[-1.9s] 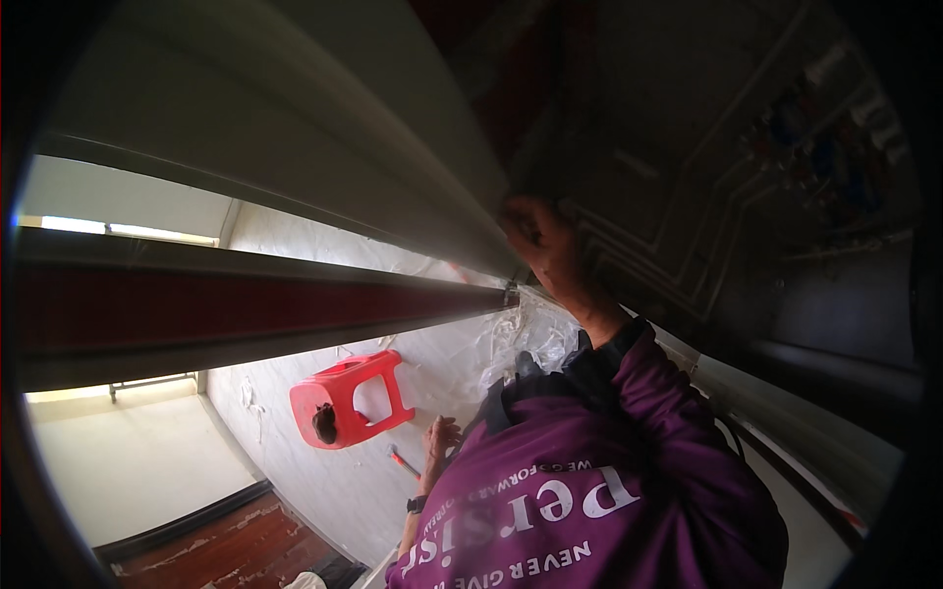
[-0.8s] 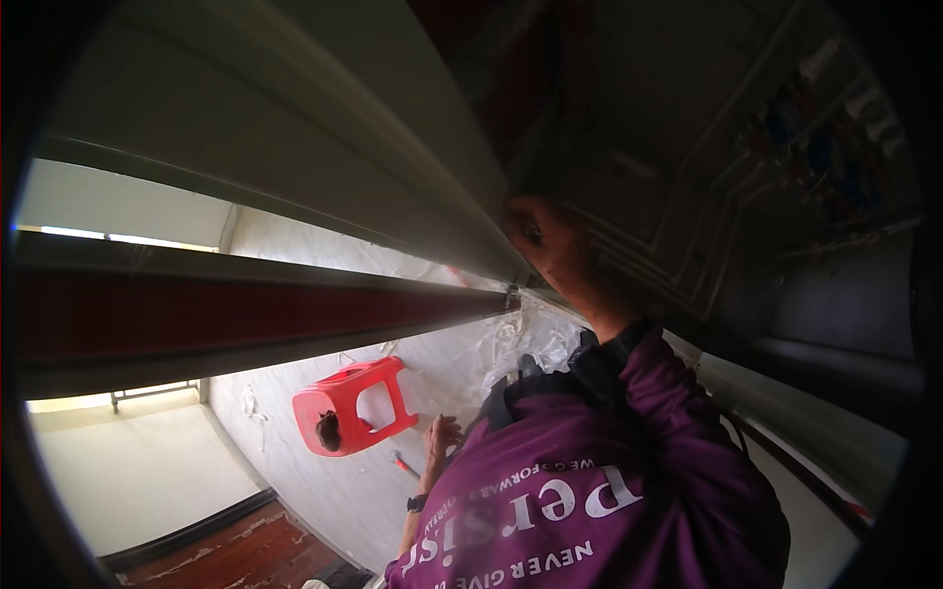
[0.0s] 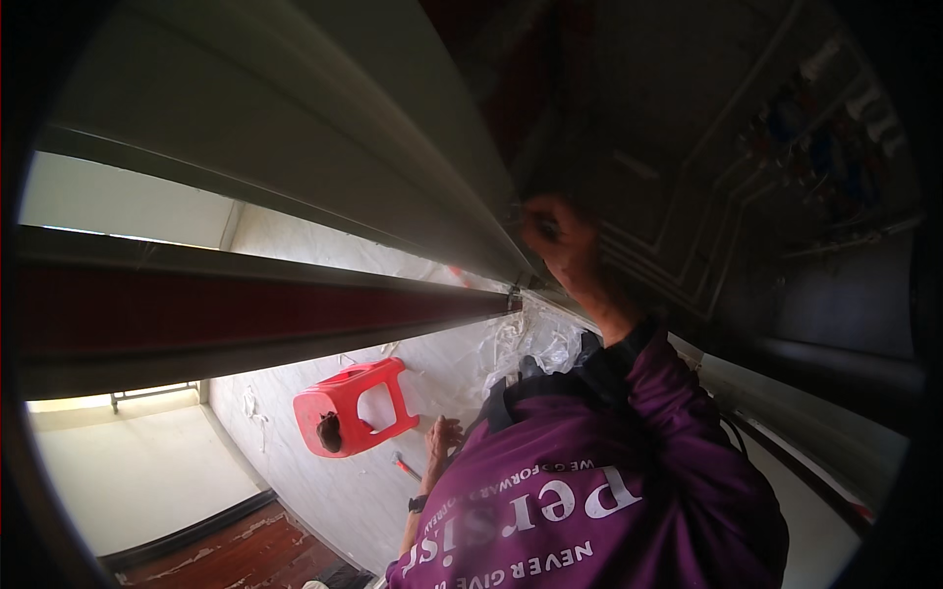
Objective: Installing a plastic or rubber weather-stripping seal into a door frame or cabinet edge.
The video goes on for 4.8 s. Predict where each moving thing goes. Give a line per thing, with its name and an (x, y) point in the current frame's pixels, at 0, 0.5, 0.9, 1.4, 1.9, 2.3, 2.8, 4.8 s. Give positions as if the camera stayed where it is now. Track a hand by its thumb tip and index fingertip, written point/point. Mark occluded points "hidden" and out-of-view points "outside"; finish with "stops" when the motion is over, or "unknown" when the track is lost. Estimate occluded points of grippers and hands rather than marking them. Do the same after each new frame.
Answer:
small metal scraper blade: (545, 228) (533, 229) (526, 223) (538, 223) (527, 217) (533, 218) stops

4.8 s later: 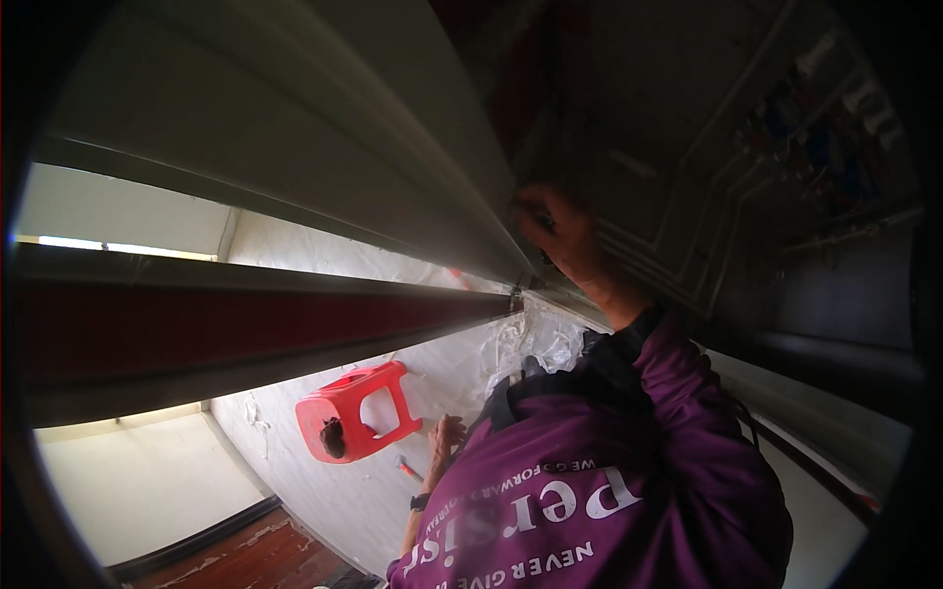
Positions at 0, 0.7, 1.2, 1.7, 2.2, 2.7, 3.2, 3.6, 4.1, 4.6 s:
small metal scraper blade: (541, 219) (550, 272) hidden hidden hidden hidden (456, 384) (458, 401) (425, 428) (450, 420)
left hand: (442, 416)/(459, 420) (440, 420)/(457, 425) (432, 423)/(450, 428) (424, 438)/(443, 444) (422, 448)/(442, 453) (439, 455)/(452, 458) (455, 408)/(449, 395) (471, 412)/(473, 416) (435, 440)/(424, 427) (455, 429)/(453, 424)
right hand: (521, 216)/(522, 198) (536, 267)/(536, 254) (516, 233)/(518, 217) (508, 228)/(513, 218) (504, 326)/(506, 327) (453, 408)/(440, 390) (468, 373)/(451, 370) (465, 406)/(455, 388) (529, 261)/(532, 249) (532, 242)/(536, 232)

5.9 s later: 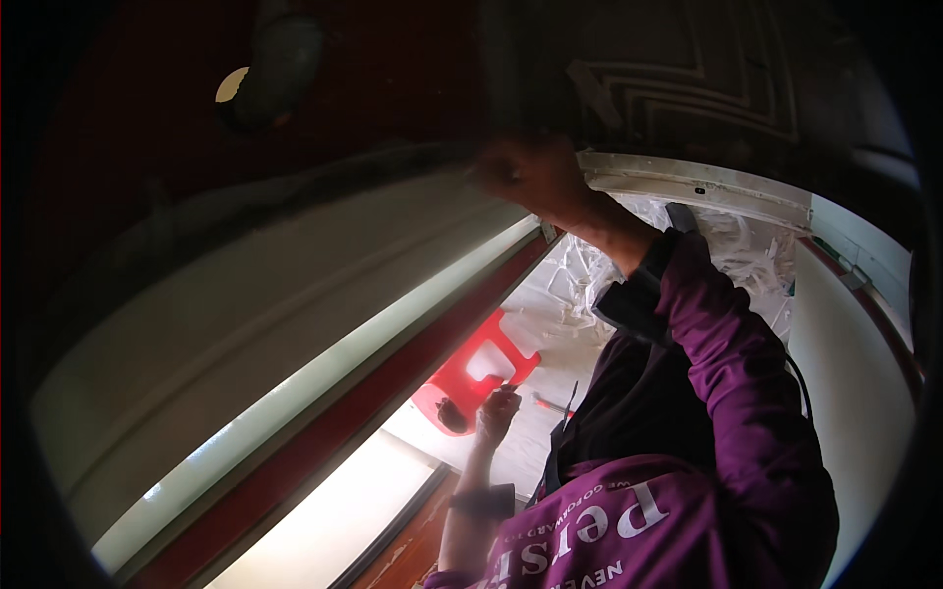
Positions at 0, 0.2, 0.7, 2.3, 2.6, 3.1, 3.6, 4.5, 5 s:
small metal scraper blade: (508, 387) (511, 387) (524, 393) stops
right hand: (484, 177)/(484, 164) (484, 177)/(486, 165) (484, 188)/(478, 167) (493, 175)/(487, 159) (492, 178)/(489, 163) (505, 151)/(502, 137) (496, 177)/(495, 166) (500, 178)/(494, 163) (505, 164)/(503, 152)

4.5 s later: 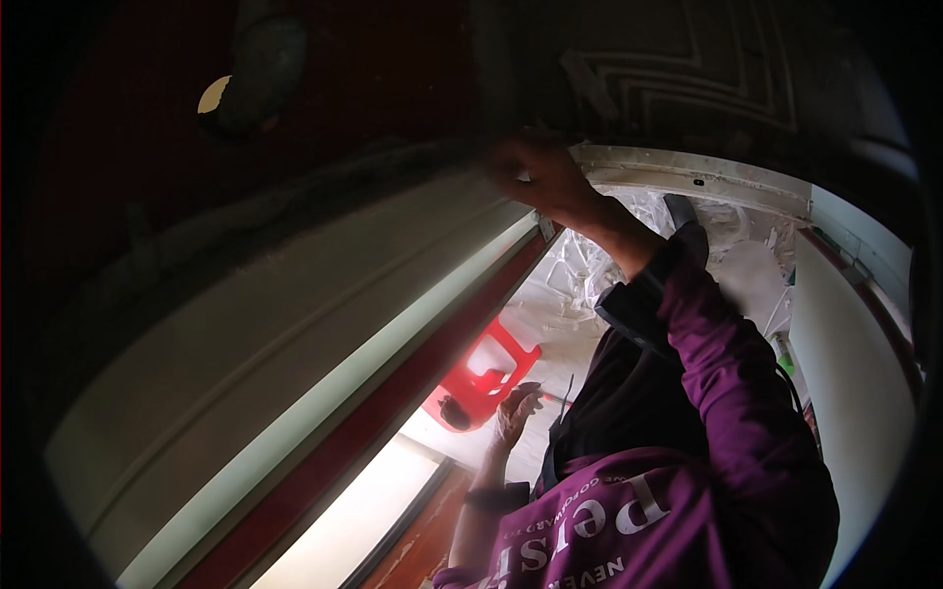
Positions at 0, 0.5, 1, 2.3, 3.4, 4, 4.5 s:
small metal scraper blade: (532, 387) (534, 388) hidden (538, 378) (546, 381) (572, 348) (578, 351)
right hand: (499, 178)/(492, 163) (503, 164)/(501, 151) (517, 153)/(508, 144) (512, 177)/(509, 165) (518, 169)/(517, 163) (528, 182)/(525, 170) (519, 171)/(519, 163)

